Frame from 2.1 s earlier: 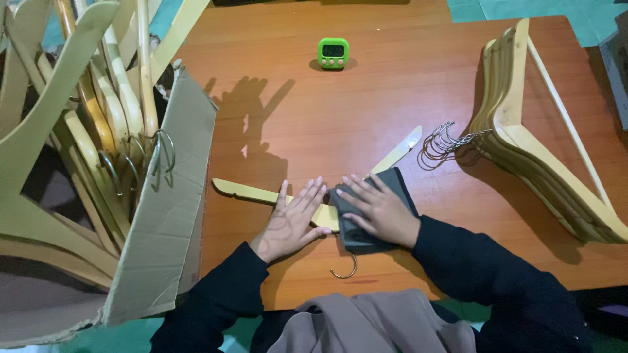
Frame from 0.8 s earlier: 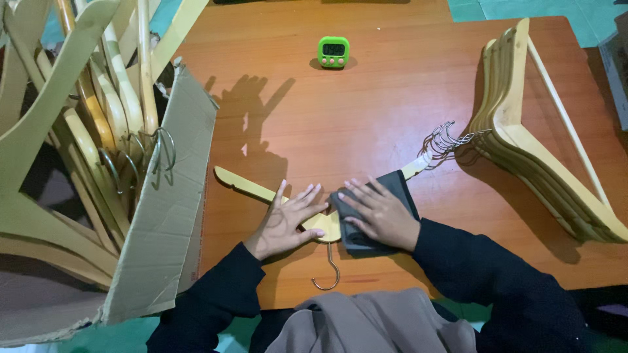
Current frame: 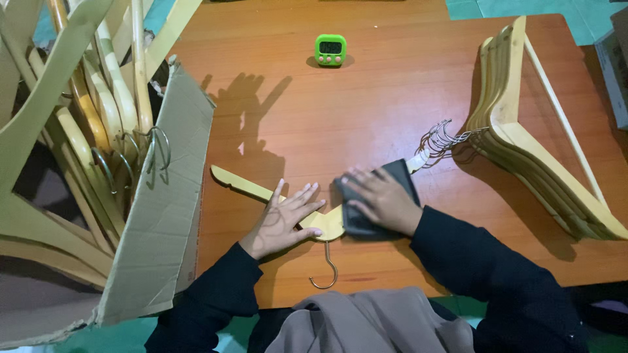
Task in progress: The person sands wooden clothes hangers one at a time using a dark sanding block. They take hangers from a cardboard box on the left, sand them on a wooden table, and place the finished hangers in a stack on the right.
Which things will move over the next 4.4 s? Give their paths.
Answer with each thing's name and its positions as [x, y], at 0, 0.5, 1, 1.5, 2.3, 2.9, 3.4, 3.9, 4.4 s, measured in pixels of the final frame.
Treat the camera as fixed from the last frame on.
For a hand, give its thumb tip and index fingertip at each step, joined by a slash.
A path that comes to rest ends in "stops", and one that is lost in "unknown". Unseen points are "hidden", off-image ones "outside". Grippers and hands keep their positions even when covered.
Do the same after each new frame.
dark gray folded sanding pad: [379, 201] [368, 219] [397, 187] [395, 188] [396, 186] [388, 187] [383, 192] [370, 212] [394, 188]
right hand: [353, 203]/[345, 178] [345, 234]/[330, 207] [372, 177]/[375, 155] [370, 188]/[367, 164] [370, 181]/[369, 160] [364, 188]/[360, 167] [360, 194]/[353, 172] [348, 223]/[336, 198] [369, 188]/[368, 162]

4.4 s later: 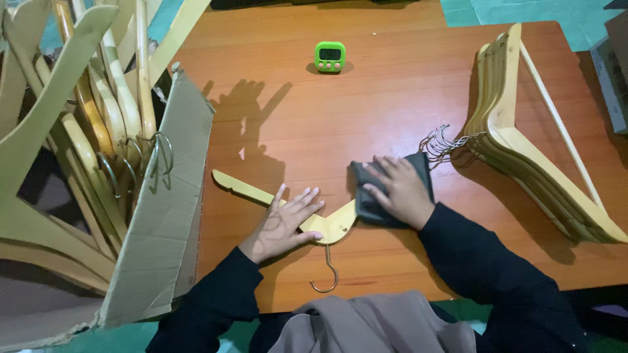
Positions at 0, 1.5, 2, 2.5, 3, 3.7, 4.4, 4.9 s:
light wooden hanger with metal hook: [328, 229] [339, 216] [346, 217] [378, 203] [401, 196] [398, 194] [401, 191] [399, 200]
dark gray folded sanding pad: [391, 190] [374, 210] [389, 192] [387, 208] [365, 218] [353, 213] [367, 208] [339, 214]
left hand: [321, 238]/[321, 202] [340, 233]/[322, 197] [304, 221]/[300, 189] [313, 227]/[312, 197] [309, 227]/[317, 198] [284, 230]/[286, 199] [273, 230]/[269, 202] [272, 232]/[269, 205]
right hand: [367, 191]/[365, 164] [354, 219]/[342, 194] [364, 194]/[360, 167] [366, 213]/[360, 186] [350, 236]/[331, 210] [344, 231]/[318, 208] [362, 218]/[333, 202] [330, 230]/[306, 216]

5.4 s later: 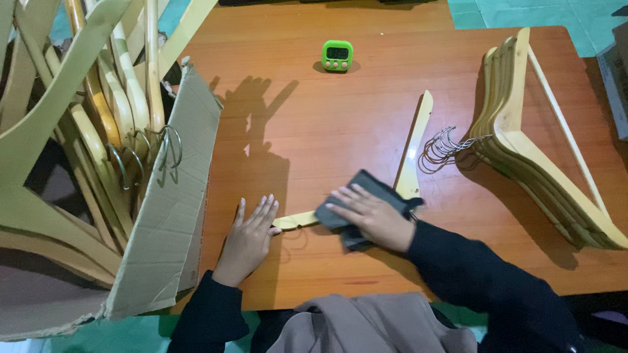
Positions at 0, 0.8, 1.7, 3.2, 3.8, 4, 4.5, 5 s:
light wooden hanger with metal hook: [405, 196] [404, 198] [389, 199] [308, 147] [321, 163] stops
dark gray folded sanding pad: [364, 209] [399, 209] [416, 208] [390, 167] [441, 207] [418, 213] [386, 204] [382, 194]
left hand: [275, 228]/[274, 201] [279, 228]/[276, 199] [299, 218]/[300, 198] [270, 216]/[249, 211] [282, 206]/[279, 180] [296, 200]/[288, 173] [294, 192]/[290, 172] [294, 193]/[289, 171]
right hand: [359, 222]/[331, 203] [393, 222]/[368, 202] [407, 224]/[392, 213] [374, 169]/[360, 146] [416, 215]/[412, 183] [389, 231]/[381, 192] [371, 192]/[368, 169] [358, 214]/[362, 177]

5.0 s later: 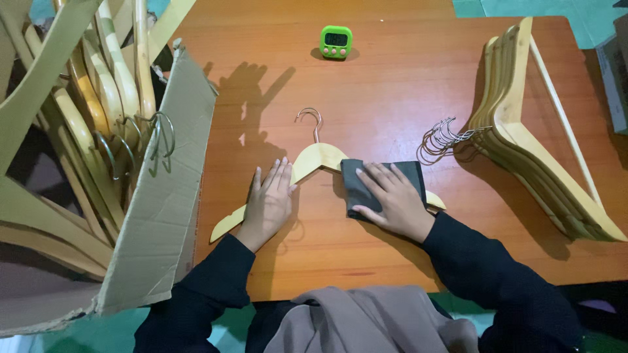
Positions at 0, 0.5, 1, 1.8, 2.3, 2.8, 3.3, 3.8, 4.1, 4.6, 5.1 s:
light wooden hanger with metal hook: [320, 155] [320, 154] [320, 154] [321, 154] [321, 154] [321, 154] [321, 154] [321, 154] [320, 154] [316, 155] [349, 160]
dark gray folded sanding pad: [383, 189] [413, 198] [376, 176] [381, 181] [379, 176] [384, 173] [381, 183] [391, 185] [426, 199] [356, 174] [395, 188]
left hand: [292, 187]/[288, 164] [293, 186]/[287, 165] [293, 186]/[288, 163] [293, 187]/[289, 163] [294, 187]/[289, 163] [294, 186]/[289, 163] [294, 187]/[289, 163] [293, 187]/[289, 163] [292, 187]/[289, 163] [287, 189]/[278, 164] [314, 193]/[310, 170]
right hand: [357, 209]/[362, 171] [395, 210]/[386, 182] [352, 192]/[347, 164] [359, 195]/[354, 168] [355, 194]/[356, 156] [370, 194]/[363, 161] [360, 208]/[347, 178] [377, 189]/[361, 165] [413, 201]/[391, 177] [351, 183]/[326, 157] [387, 190]/[370, 164]

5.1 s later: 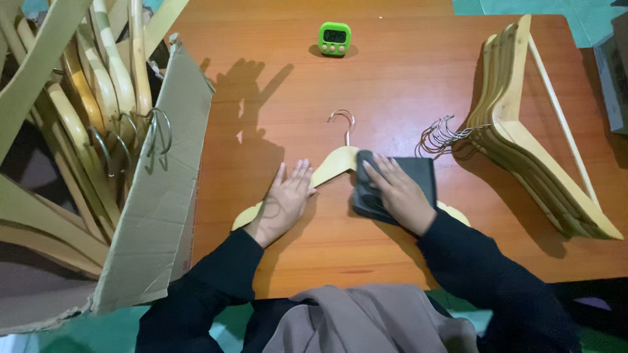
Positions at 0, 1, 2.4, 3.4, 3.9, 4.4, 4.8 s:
light wooden hanger with metal hook: [347, 159] [352, 157] [382, 162] [383, 158] [386, 158] [383, 158] [366, 177]
dark gray folded sanding pad: [394, 186] [360, 177] [371, 182] [312, 190] [353, 186] [340, 186] [392, 187]
left hand: [313, 191]/[308, 169] [283, 197]/[287, 177] [275, 199]/[276, 176] [266, 197]/[262, 172] [255, 198]/[259, 176] [263, 198]/[272, 177] [238, 223]/[248, 192]
right hand: [386, 189]/[368, 163] [351, 188]/[326, 169] [360, 186]/[339, 165] [308, 204]/[274, 191] [348, 198]/[317, 181] [336, 197]/[305, 181] [384, 188]/[361, 166]

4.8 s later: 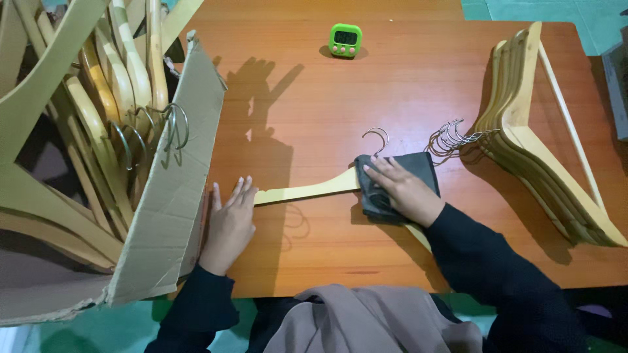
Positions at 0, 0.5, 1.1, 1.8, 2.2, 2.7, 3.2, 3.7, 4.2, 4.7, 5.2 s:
light wooden hanger with metal hook: [371, 176] [358, 190] [358, 190] [358, 188] [357, 189] [356, 189] [356, 186] [355, 167] [358, 177] [349, 179] [351, 170]
dark gray folded sanding pad: [396, 187] [389, 178] [399, 165] [388, 155] [385, 151] [386, 181] [398, 184] [401, 196] [422, 199] [408, 202] [359, 182]
left hand: [242, 219]/[253, 188] [327, 214]/[326, 184] [326, 211]/[326, 182] [326, 212]/[325, 181] [326, 210]/[324, 182] [325, 210]/[322, 182] [325, 207]/[321, 180] [316, 191]/[315, 162] [276, 182]/[276, 147] [328, 208]/[313, 162] [310, 205]/[291, 162]
right hand: [389, 189]/[366, 165] [380, 184]/[358, 165] [389, 172]/[367, 152] [382, 161]/[356, 140] [378, 156]/[355, 136] [380, 183]/[360, 170] [398, 178]/[380, 157] [390, 196]/[392, 174] [397, 196]/[393, 185] [391, 204]/[383, 185] [337, 202]/[321, 190]

